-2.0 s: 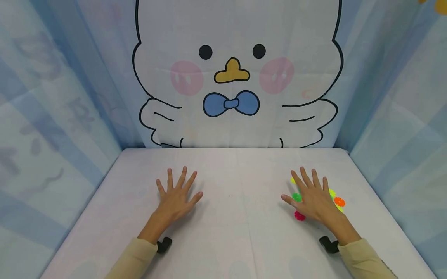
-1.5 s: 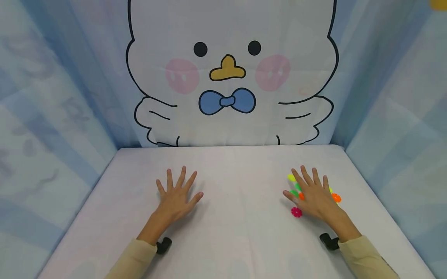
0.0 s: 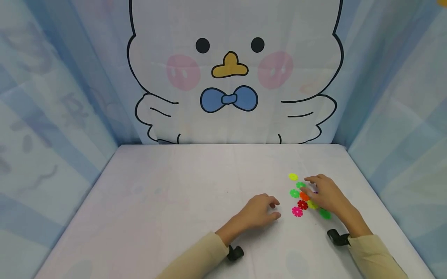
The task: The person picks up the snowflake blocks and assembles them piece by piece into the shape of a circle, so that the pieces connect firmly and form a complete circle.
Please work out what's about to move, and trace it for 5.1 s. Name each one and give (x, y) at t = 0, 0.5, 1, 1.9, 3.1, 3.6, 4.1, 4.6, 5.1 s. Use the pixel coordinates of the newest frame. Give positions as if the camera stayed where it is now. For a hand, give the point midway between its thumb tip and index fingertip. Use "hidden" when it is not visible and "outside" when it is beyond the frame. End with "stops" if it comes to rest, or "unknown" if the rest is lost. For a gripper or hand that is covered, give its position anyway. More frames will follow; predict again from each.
pink snowflake block: (298, 212) (298, 212) (299, 212) (277, 201) (233, 177) stops
green snowflake block: (301, 185) (301, 185) (301, 185) (300, 181) (244, 177) (240, 178) stops
left hand: (280, 210) (297, 211) (299, 212) (276, 199) (233, 177) stops
right hand: (303, 186) (302, 187) (301, 186) (301, 180) (246, 175) (243, 176) stops

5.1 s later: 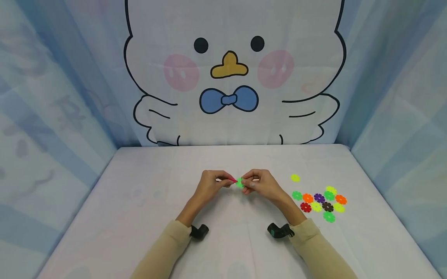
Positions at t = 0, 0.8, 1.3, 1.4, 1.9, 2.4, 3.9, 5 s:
right hand: (242, 180) (242, 181) (243, 180) (244, 180) (244, 179) (242, 181) (287, 173) (297, 178)

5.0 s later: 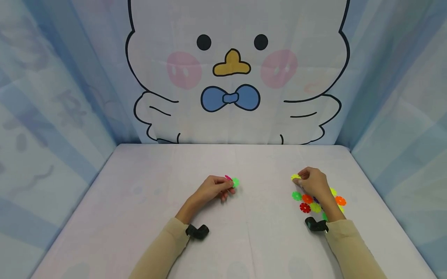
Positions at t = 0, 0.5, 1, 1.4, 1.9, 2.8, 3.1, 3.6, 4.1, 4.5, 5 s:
yellow snowflake block: (295, 178) (294, 177) (284, 178) (268, 179) (250, 181) (243, 180) (243, 181) (242, 181) stops
right hand: (297, 178) (297, 177) (286, 175) (270, 177) (252, 179) (245, 179) (245, 180) (244, 180) stops

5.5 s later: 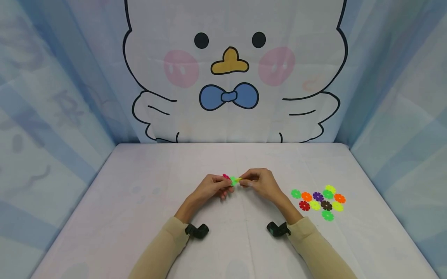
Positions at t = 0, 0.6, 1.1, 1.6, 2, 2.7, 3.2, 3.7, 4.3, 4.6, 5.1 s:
green snowflake block: (295, 194) (295, 194) (295, 194) (295, 194) (295, 193) (296, 193) (296, 193) (294, 192) (282, 192) (270, 190) (251, 190)
right hand: (241, 181) (240, 182) (239, 184) (244, 185) (268, 183) (294, 193) (296, 194) (295, 191) (284, 190) (272, 189) (254, 189)

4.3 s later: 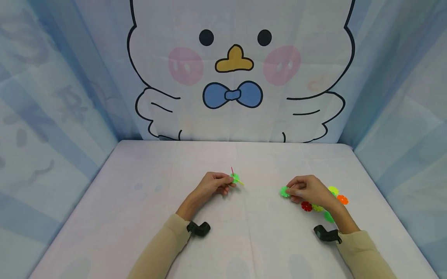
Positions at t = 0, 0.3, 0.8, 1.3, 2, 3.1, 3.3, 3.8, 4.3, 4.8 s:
green snowflake block: (285, 192) (272, 190) (253, 189) (247, 188) (247, 188) (245, 189) (246, 189) (245, 190) (244, 188) (242, 186)
right hand: (286, 190) (275, 189) (256, 189) (251, 187) (251, 187) (249, 188) (248, 188) stops

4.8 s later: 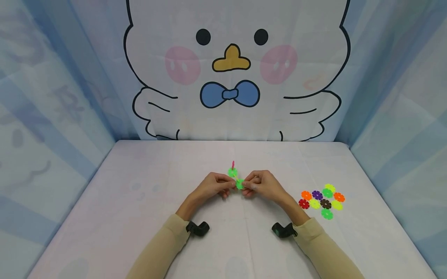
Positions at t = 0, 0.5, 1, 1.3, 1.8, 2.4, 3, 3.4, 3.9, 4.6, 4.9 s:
green snowflake block: (328, 193) (328, 193) (328, 193) (328, 193) (328, 193) (328, 193) (328, 193) (328, 192) (320, 188) (281, 185) (264, 185)
right hand: (244, 184) (242, 186) (248, 185) (262, 182) (297, 178) (327, 186) (330, 192) (330, 193) (321, 186) (285, 185) (268, 184)

